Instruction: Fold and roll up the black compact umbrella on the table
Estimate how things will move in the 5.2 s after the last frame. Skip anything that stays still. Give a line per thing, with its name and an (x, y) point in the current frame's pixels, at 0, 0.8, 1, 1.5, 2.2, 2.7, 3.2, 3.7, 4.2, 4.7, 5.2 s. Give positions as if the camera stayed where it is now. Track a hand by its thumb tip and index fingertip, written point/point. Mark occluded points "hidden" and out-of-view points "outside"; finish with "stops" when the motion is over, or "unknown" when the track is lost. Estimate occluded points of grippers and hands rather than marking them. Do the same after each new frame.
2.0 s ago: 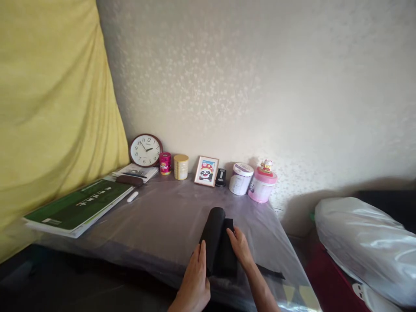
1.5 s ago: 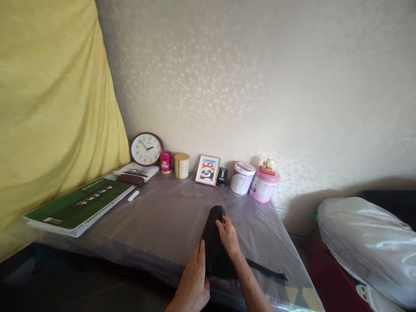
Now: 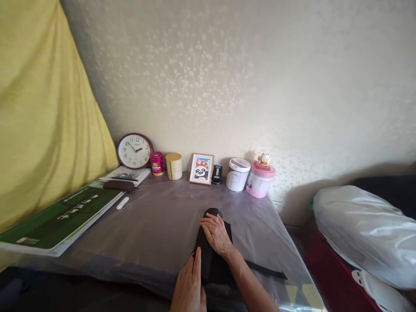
black compact umbrella: (210, 247) (211, 247) (210, 247) (210, 247) (208, 247) (208, 247) (210, 245) (206, 244) (204, 243) stops
left hand: (194, 292)/(198, 249) (195, 283)/(196, 250) (195, 283)/(196, 250) (196, 282)/(196, 250) (193, 281)/(194, 251) (197, 280)/(192, 247) (199, 280)/(199, 247) (192, 277)/(196, 246) (191, 273)/(192, 243) (191, 271)/(184, 245) (192, 273)/(186, 245)
right hand: (205, 226)/(198, 226) (233, 215)/(228, 212) (236, 223)/(231, 222) (221, 237)/(223, 228) (203, 251)/(199, 246) (197, 251)/(192, 253) (195, 261)/(189, 263) (207, 236)/(204, 223) (221, 224)/(217, 217) (204, 231)/(204, 220) (228, 224)/(223, 220)

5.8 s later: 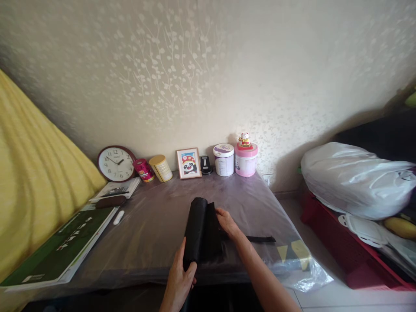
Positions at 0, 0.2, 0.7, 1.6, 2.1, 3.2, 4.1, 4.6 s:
right hand: (213, 215)/(208, 212) (211, 216)/(206, 208) (205, 210)/(201, 205) (188, 232)/(185, 220) (186, 249)/(181, 237) (213, 222)/(208, 214) (208, 220)/(207, 210) (204, 219)/(203, 211)

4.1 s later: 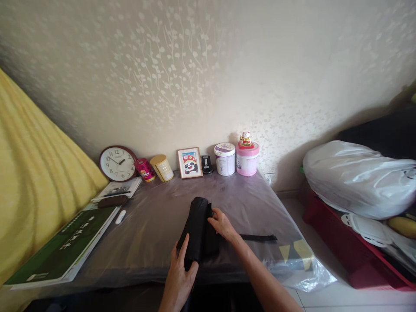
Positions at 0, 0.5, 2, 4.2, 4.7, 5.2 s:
right hand: (209, 220)/(209, 209) (205, 219)/(204, 210) (206, 210)/(204, 205) (195, 211)/(207, 203) (198, 209)/(207, 203) (201, 206)/(206, 201)

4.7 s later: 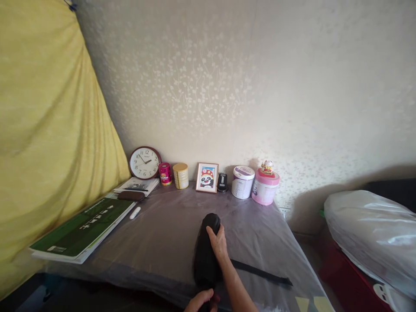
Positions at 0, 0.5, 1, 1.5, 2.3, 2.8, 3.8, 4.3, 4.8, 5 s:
black compact umbrella: (208, 253) (214, 249) (220, 247) (224, 248) (225, 250) stops
right hand: (209, 227)/(218, 223) (217, 223)/(220, 220) (224, 224)/(226, 221) (228, 223)/(231, 222) (236, 222)/(230, 222) (230, 227)/(226, 226) (226, 230)/(219, 238) unknown

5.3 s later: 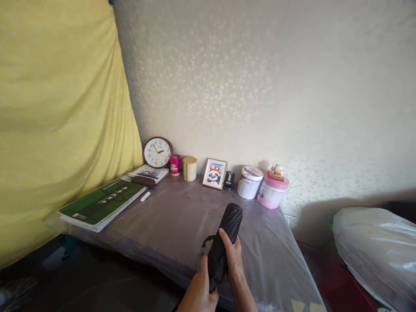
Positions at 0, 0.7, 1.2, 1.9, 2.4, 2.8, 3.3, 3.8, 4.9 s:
black compact umbrella: (224, 244) (223, 244) (222, 244) (221, 244) (218, 246) (217, 245) (215, 244) (216, 244) (213, 246)
left hand: (217, 291)/(211, 254) (219, 290)/(216, 251) (214, 289)/(211, 248) (216, 285)/(205, 241) (210, 274)/(209, 242) (210, 273)/(209, 243) (208, 270)/(213, 244) (208, 271)/(215, 250) (194, 290)/(203, 250)
right hand: (222, 230)/(224, 230) (224, 229)/(222, 229) (218, 231)/(221, 230) (220, 232)/(221, 233) (218, 240)/(225, 235) (224, 246)/(218, 241) (225, 253)/(223, 252) (220, 244)/(217, 245) (216, 237)/(209, 233)

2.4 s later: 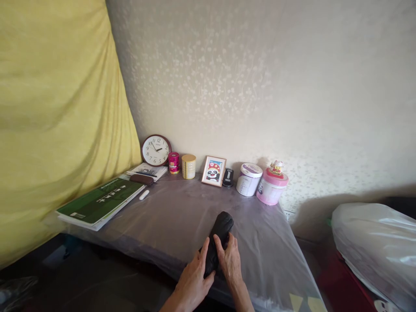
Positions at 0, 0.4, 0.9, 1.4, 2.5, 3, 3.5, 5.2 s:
left hand: (210, 271)/(208, 239) (209, 270)/(208, 240) (207, 267)/(213, 241) (207, 268)/(214, 247) (193, 287)/(202, 247) (190, 284)/(202, 249) (194, 277)/(196, 246) unknown
right hand: (217, 237)/(224, 232) (223, 243)/(217, 238) (224, 250)/(222, 249) (219, 241)/(216, 242) (215, 234)/(208, 230) (221, 241)/(215, 237) (244, 239)/(242, 237) unknown

